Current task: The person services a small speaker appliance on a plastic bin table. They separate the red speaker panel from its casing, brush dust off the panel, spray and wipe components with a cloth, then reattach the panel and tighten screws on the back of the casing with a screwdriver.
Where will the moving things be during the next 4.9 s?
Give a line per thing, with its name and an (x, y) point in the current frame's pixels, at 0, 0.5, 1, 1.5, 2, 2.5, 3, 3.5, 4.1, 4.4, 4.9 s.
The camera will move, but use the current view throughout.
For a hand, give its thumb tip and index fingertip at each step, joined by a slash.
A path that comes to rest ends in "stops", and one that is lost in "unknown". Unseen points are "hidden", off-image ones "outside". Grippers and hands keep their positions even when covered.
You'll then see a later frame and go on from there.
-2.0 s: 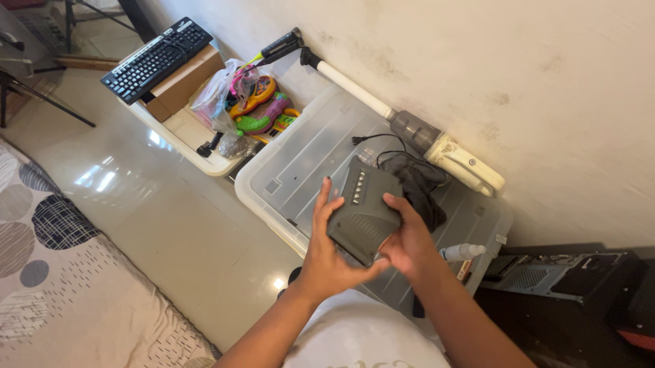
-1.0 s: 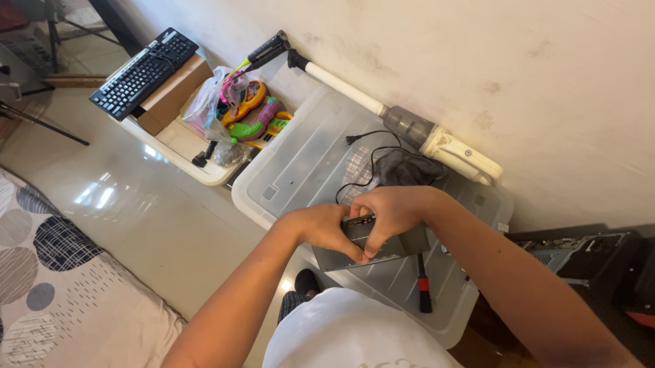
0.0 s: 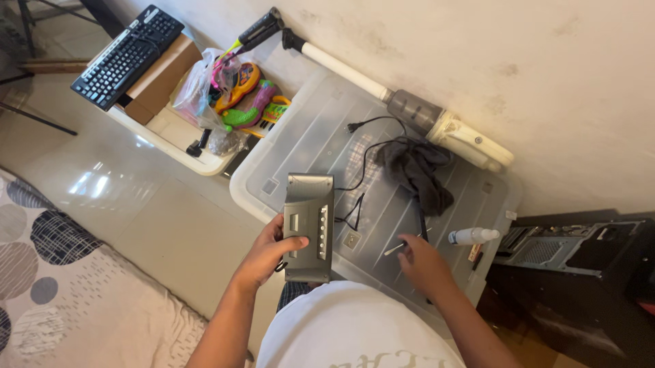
grey speaker casing with power cord: (308, 227) (311, 231) (317, 234) (320, 233) (332, 220) (334, 216) (335, 216) (338, 214) (341, 207) (343, 207) (344, 213)
left hand: (302, 241)/(303, 216) (309, 246)/(304, 224) (316, 252)/(310, 225) (320, 252)/(312, 224) (334, 254)/(317, 227) (340, 258)/(315, 223) (343, 255)/(318, 221) (345, 254)/(322, 219) (351, 244)/(318, 205) (353, 244)/(319, 205) (350, 250)/(319, 209)
right hand: (398, 256)/(398, 237) (350, 243)/(348, 237) (350, 237)/(353, 231) (360, 234)/(362, 233) (368, 198)/(369, 198) (367, 196)/(371, 195) (369, 195)/(371, 190) (372, 190)/(377, 189) (376, 180)/(379, 180) (374, 177)/(377, 179) (376, 178)/(373, 189)

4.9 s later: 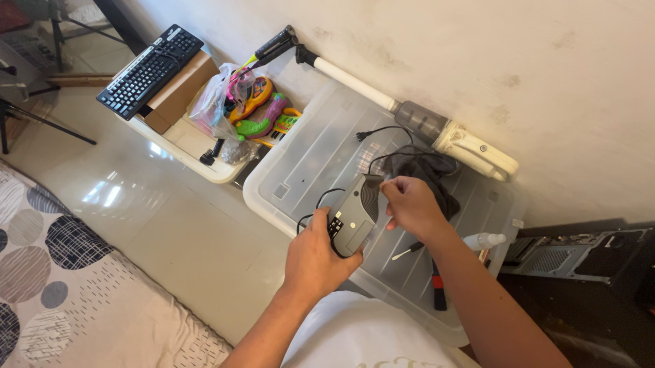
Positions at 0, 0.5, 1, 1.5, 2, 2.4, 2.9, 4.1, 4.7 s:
grey speaker casing with power cord: (353, 217) (352, 224) (350, 227) (347, 228) (347, 229) (350, 231) (356, 233) (361, 226) (362, 224)
black-handled screwdriver: (413, 247) (413, 247) (413, 247) (424, 245) (434, 243) (431, 242) (451, 216) (451, 206) (452, 206)
left hand: (358, 252)/(328, 212) (361, 247)/(342, 222) (351, 239)/(343, 221) (346, 238)/(340, 220) (345, 239)/(338, 221) (350, 242)/(342, 222) (359, 249)/(347, 227) (365, 250)/(350, 223) (366, 250)/(350, 221)
right hand: (384, 185)/(381, 195) (383, 183)/(381, 189) (411, 222)/(404, 211) (400, 237)/(400, 230) (413, 233)/(419, 232) (419, 238)/(419, 230) (434, 217)/(430, 201) (433, 212)/(429, 199) (435, 212)/(431, 200)

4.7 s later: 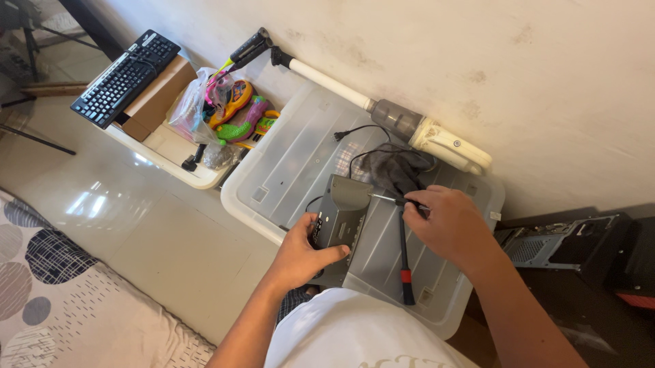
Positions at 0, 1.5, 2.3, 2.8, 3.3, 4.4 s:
right hand: (410, 208)/(407, 197) (404, 212)/(408, 198) (397, 208)/(409, 206) (396, 207)/(413, 211) (396, 211)/(412, 214) (395, 215)/(404, 207)

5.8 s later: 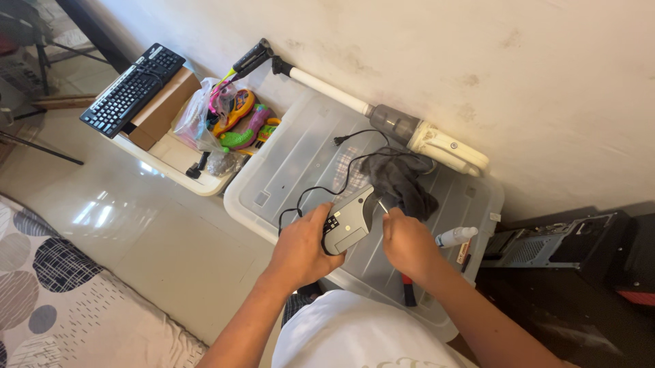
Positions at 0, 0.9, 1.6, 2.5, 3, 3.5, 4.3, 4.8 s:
grey speaker casing with power cord: (348, 221) (346, 221) (302, 218) (300, 229) (306, 229) (301, 227) (305, 229) (307, 228)
black-handled screwdriver: (387, 212) (384, 213) (375, 241) (347, 247) (348, 250) (356, 247) (346, 246) (363, 243)
left hand: (342, 252)/(332, 205) (338, 252)/(330, 206) (312, 242)/(293, 213) (298, 251)/(295, 219) (303, 252)/(301, 219) (298, 251)/(294, 217) (301, 251)/(299, 220) (304, 251)/(300, 219)
right hand: (384, 216)/(393, 229) (382, 213)/(389, 234) (367, 244)/(371, 244) (346, 248)/(352, 254) (343, 250)/(354, 248) (344, 250)/(348, 245) (339, 249)/(349, 250) (354, 240)/(359, 240)

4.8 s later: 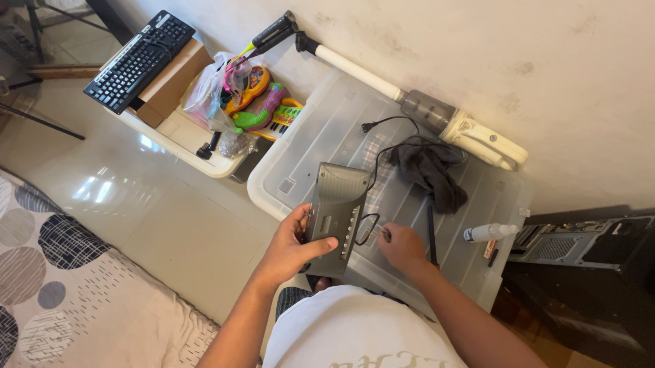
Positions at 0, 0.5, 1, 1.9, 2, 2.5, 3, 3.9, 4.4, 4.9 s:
grey speaker casing with power cord: (337, 219) (340, 219) (343, 216) (323, 185) (324, 185) (326, 185) (330, 183) (331, 183) (334, 182) (334, 189)
black-handled screwdriver: (385, 233) (387, 242) (421, 212) (376, 249) (375, 248) (369, 249) (372, 247) (378, 245) (385, 240) (389, 244)
left hand: (334, 243)/(328, 210) (338, 242)/(332, 209) (343, 243)/(335, 211) (331, 195)/(319, 186) (333, 195)/(320, 187) (343, 195)/(323, 190) (345, 193)/(325, 187) (346, 194)/(327, 187) (349, 196)/(329, 187) (341, 191)/(329, 185)
right hand: (376, 230)/(381, 230) (379, 238)/(384, 238) (403, 208)/(404, 208) (360, 252)/(358, 250) (359, 248)/(362, 244) (364, 252)/(363, 242) (367, 251)/(368, 240) (363, 247)/(370, 239) (364, 245)/(372, 246) (364, 253)/(376, 242)

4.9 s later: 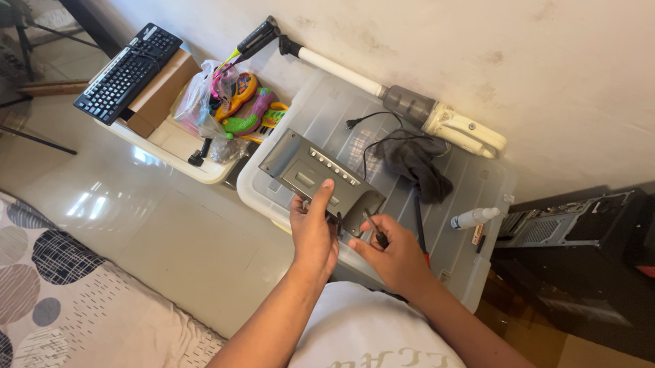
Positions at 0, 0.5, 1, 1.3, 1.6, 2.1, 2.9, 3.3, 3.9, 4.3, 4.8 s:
grey speaker casing with power cord: (320, 182) (312, 181) (312, 181) (312, 181) (312, 180) (317, 179) (330, 177) (334, 176) (342, 176) (347, 178) (356, 180)
black-handled screwdriver: (378, 234) (390, 244) (380, 244) (379, 243) (379, 242) (377, 238) (373, 224) (372, 219) (374, 217) (377, 202) (384, 198)
left hand: (327, 183)/(316, 179) (320, 181)/(306, 180) (322, 183)/(307, 182) (324, 183)/(307, 182) (327, 184)/(309, 183) (333, 184)/(312, 181) (347, 177)/(324, 177) (354, 174)/(328, 174) (361, 173)/(333, 173) (368, 172)/(342, 174) (377, 174)/(356, 175)
right hand: (354, 244)/(365, 234) (388, 256)/(393, 237) (380, 255)/(383, 242) (380, 254)/(381, 241) (380, 250)/(379, 239) (382, 248)/(378, 233) (386, 230)/(390, 231) (389, 221)/(387, 216) (391, 218)/(391, 216) (396, 220)/(394, 209) (405, 214)/(405, 211)

